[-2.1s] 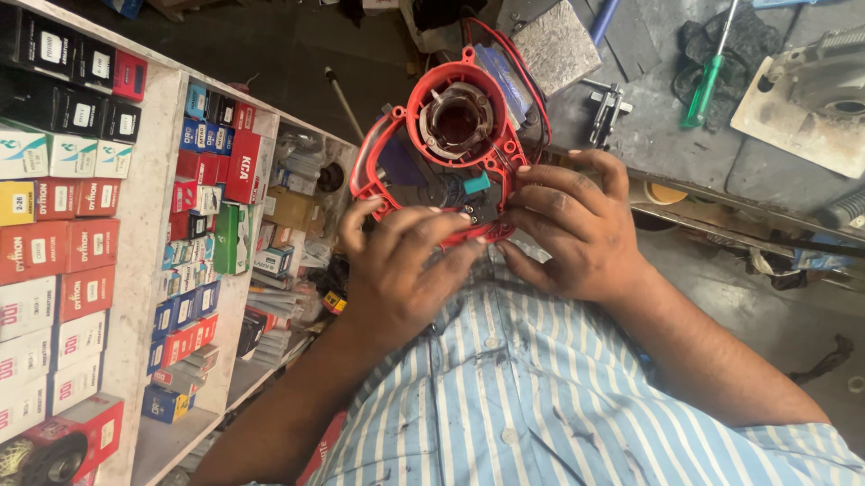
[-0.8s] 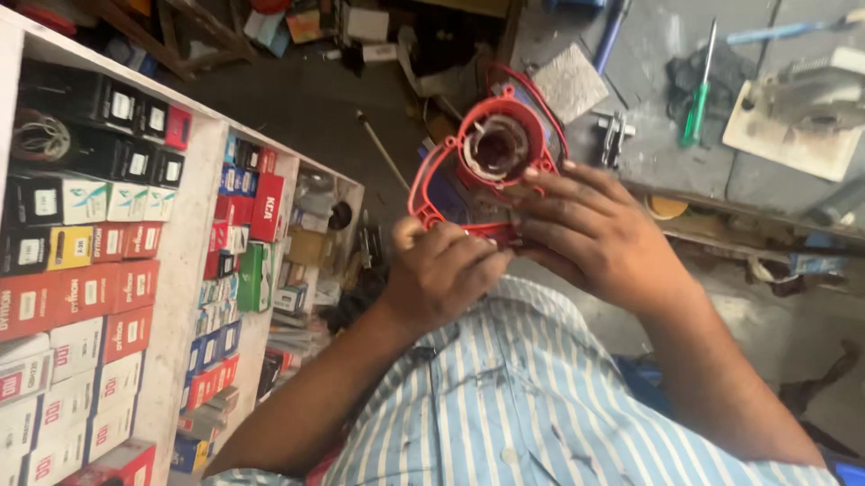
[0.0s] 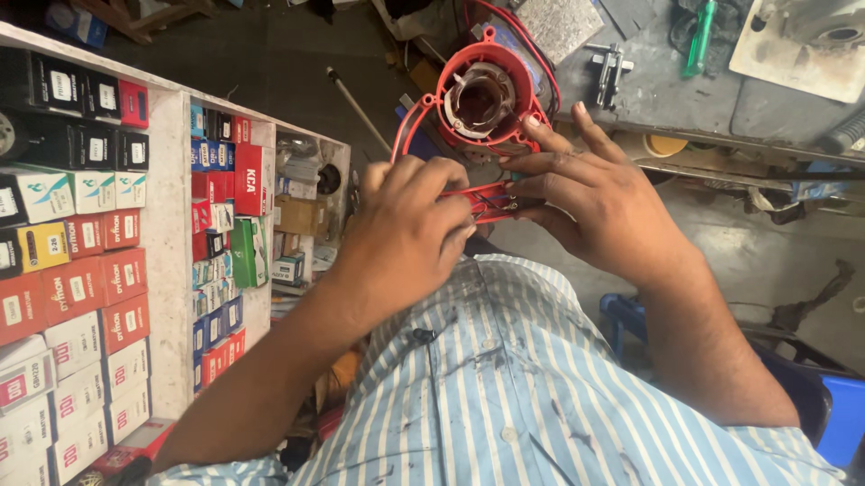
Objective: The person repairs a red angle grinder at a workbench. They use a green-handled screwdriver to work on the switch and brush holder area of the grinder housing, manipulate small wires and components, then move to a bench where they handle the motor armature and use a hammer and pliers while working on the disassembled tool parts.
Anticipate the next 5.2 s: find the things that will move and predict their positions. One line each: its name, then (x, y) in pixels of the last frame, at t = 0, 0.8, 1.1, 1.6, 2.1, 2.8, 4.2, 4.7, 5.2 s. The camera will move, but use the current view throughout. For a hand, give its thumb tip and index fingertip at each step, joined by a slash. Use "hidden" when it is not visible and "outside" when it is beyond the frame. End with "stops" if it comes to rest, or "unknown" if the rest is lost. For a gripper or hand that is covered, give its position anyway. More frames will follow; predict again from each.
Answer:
left hand: (470, 235)/(466, 224) (472, 223)/(470, 192) (464, 223)/(471, 207) (478, 222)/(487, 206) (490, 215)/(487, 217) (499, 184)/(501, 164) (473, 219)/(490, 195) stops
right hand: (522, 219)/(516, 195) (521, 222)/(513, 182) (526, 214)/(525, 189) (532, 211)/(524, 191) (533, 207)/(520, 183) (536, 209)/(529, 176) (529, 211)/(524, 182) (531, 212)/(524, 187) (535, 216)/(530, 203)

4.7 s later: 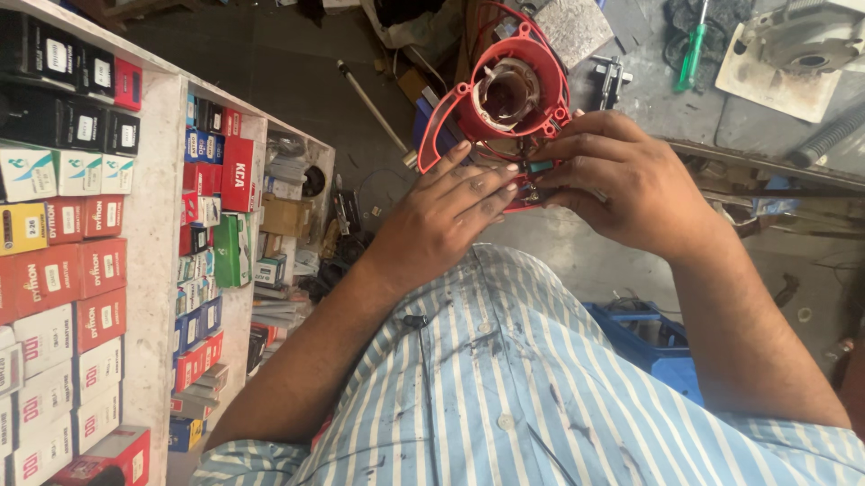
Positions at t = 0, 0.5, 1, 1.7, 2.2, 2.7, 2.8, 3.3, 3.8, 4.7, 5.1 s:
left hand: (498, 210)/(513, 188) (497, 209)/(512, 187) (495, 208)/(512, 187) (495, 209)/(509, 188) (530, 221)/(531, 184) (539, 206)/(536, 185) (539, 205)/(543, 182) (545, 209)/(550, 181) (545, 209)/(544, 179) (527, 211)/(529, 186) (526, 240)/(531, 186)
right hand: (551, 204)/(547, 179) (555, 208)/(552, 195) (552, 207)/(549, 197) (549, 207)/(548, 195) (547, 205)/(559, 187) (576, 173)/(566, 139) (568, 181)/(552, 144) (557, 193)/(527, 153) (559, 191)/(528, 162) (538, 203)/(525, 135) (535, 200)/(524, 138)

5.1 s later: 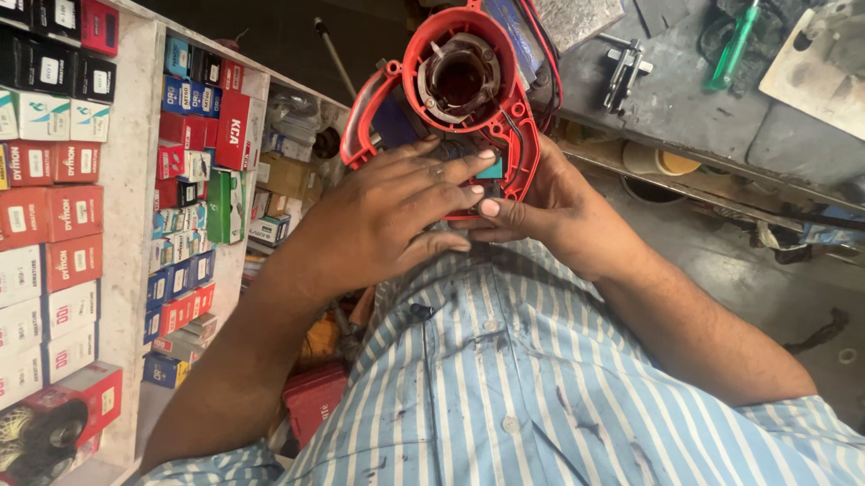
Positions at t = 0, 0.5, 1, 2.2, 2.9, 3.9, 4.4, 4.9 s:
left hand: (464, 254)/(475, 193) (476, 244)/(473, 198) (484, 211)/(475, 162) (431, 237)/(424, 214) (423, 212)/(370, 141) (358, 213)/(309, 154) (410, 221)/(426, 177) (423, 211)/(436, 141)
right hand: (491, 206)/(495, 131) (491, 213)/(495, 129) (494, 219)/(473, 214) (519, 251)/(533, 207) (454, 260)/(453, 219) (465, 244)/(497, 225) (436, 208)/(467, 162) (444, 196)/(464, 154)

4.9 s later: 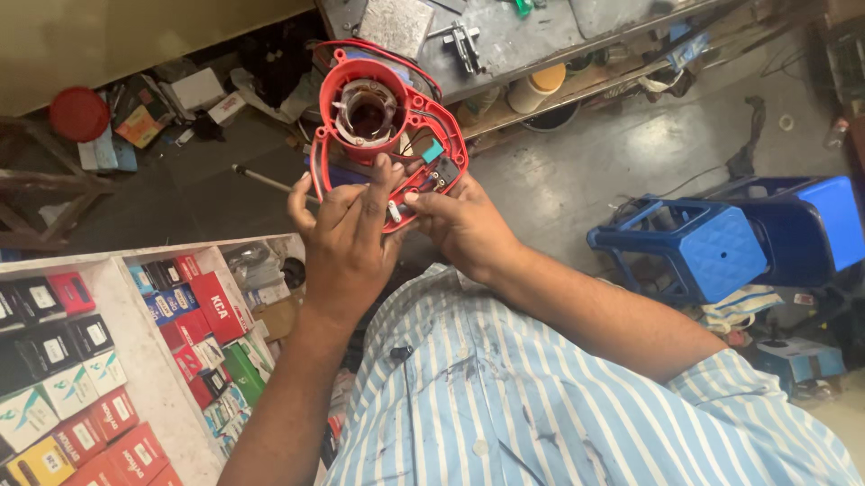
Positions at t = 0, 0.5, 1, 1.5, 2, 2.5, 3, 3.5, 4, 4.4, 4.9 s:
red handle cover: hidden hidden outside outside outside outside (509, 124) (458, 181) (444, 196) (442, 196) (452, 193)
left hand: (408, 220)/(382, 156) (427, 214)/(400, 165) (535, 93)/(540, 69) outside (654, 4)/outside (667, 50)/(626, 8) (494, 182)/(460, 160) (407, 230)/(341, 209) (420, 230)/(355, 201) (408, 231)/(345, 223) (378, 213)/(390, 206)
right hand: (414, 197)/(405, 163) (585, 363)/(593, 332) (802, 193)/(780, 179) outside outside outside (543, 152)/(563, 86) (470, 116)/(458, 103) (442, 110)/(426, 97) (438, 115)/(430, 95) (446, 109)/(430, 125)

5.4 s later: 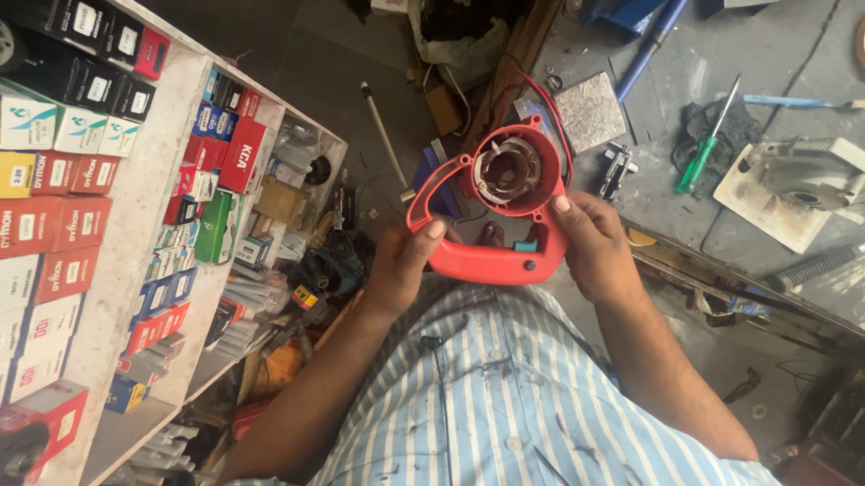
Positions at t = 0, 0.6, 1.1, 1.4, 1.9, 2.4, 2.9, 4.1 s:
red motor housing: (500, 194) (507, 195) (503, 195) (502, 198) (511, 197) (595, 298) (822, 460) outside
red handle cover: (495, 266) (494, 266) (486, 265) (483, 264) (485, 277) (578, 369) outside hidden
metal vise handle rod: (385, 138) (385, 138) (394, 157) (407, 204) hidden hidden hidden hidden
left hand: (438, 232)/(451, 246) (420, 223)/(429, 220) (421, 105)/(414, 69) (472, 208)/(469, 201) (458, 211)/(462, 209) (465, 214)/(475, 216) (520, 266)/(512, 249) outside
right hand: (564, 201)/(537, 205) (535, 263)/(517, 228) (507, 276)/(506, 249) (506, 276)/(504, 247) (527, 267)/(534, 245) (624, 369)/(624, 350) outside outside

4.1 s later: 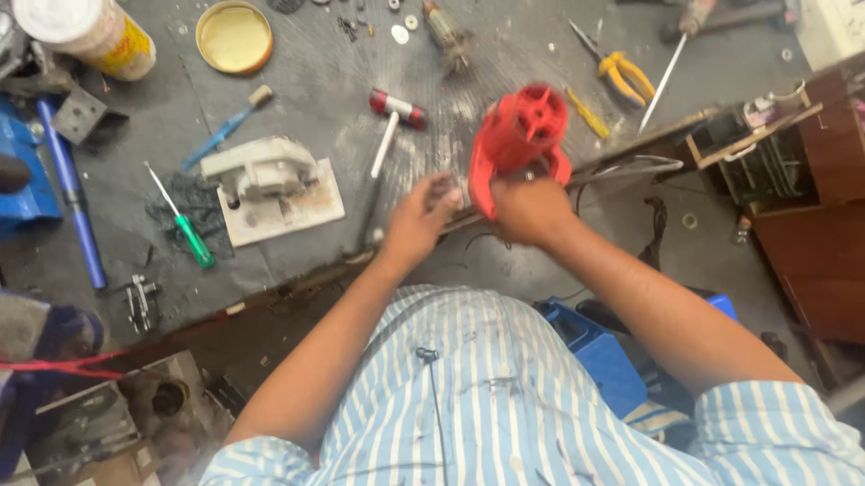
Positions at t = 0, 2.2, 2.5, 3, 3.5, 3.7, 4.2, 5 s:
red motor housing: (522, 146) (500, 101) stops
small dark screw: hidden hidden (492, 181) (494, 166) (459, 107) (464, 103) stops
small dark screw: hidden hidden (497, 185) (502, 160) (554, 118) (541, 136) (543, 133) (537, 144)
left hand: (467, 188)/(457, 168) (370, 2)/(358, 0) (494, 175)/(497, 177) (496, 172)/(500, 178) (461, 111)/(456, 105) (463, 107)/(460, 98) (463, 104)/(454, 101) (452, 90)/(446, 80)
right hand: (485, 213)/(492, 196) (498, 220)/(500, 202) (495, 206)/(501, 187) (504, 176)/(506, 160) (553, 121)/(553, 111) (546, 128)/(542, 132) (541, 123)/(535, 130) (541, 140)/(545, 141)

